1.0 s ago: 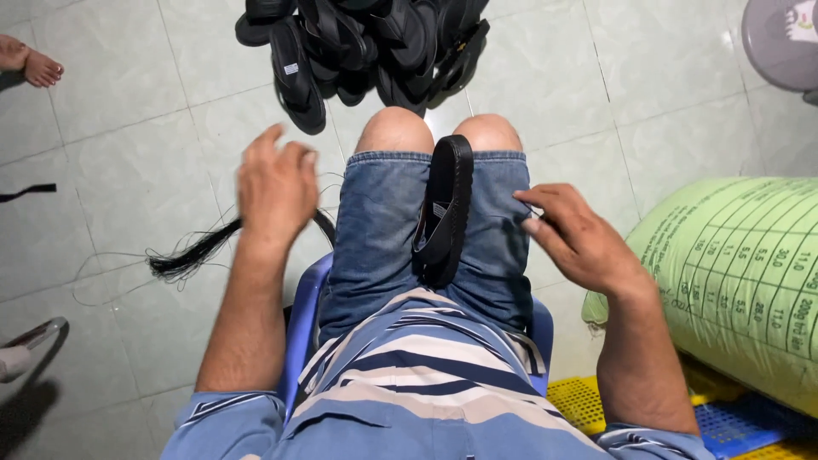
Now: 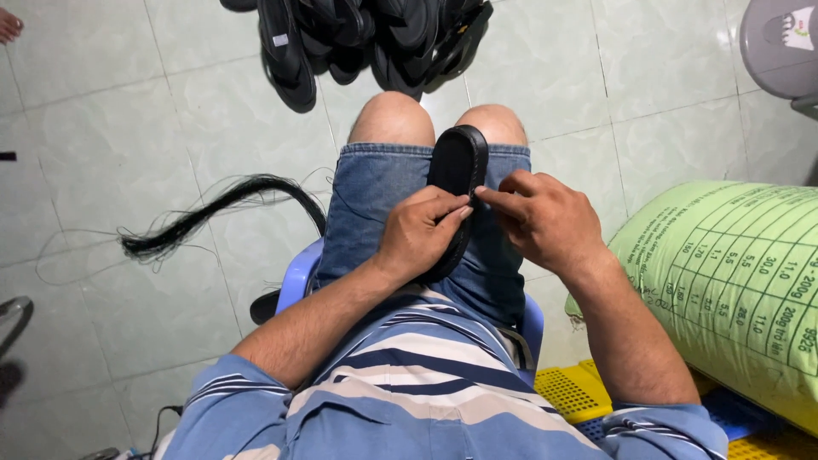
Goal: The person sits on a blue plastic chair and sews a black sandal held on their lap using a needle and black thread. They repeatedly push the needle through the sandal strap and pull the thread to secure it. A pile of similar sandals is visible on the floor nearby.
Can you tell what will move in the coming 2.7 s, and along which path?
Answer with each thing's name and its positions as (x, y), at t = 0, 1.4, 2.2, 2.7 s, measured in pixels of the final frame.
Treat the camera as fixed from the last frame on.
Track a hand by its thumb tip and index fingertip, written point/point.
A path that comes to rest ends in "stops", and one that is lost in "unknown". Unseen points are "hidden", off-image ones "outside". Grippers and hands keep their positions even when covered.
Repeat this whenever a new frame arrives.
sewing needle with wooden handle: (488, 199) hidden (497, 208) (755, 204)
black sewing thread: hidden hidden (477, 212) (591, 214)
left hand: (466, 210)/(472, 196) (441, 209)/(487, 173) (465, 217)/(470, 210) (444, 226)/(451, 212)
right hand: (504, 215)/(480, 197) (508, 221)/(488, 195) (495, 215)/(495, 218) outside/(816, 149)

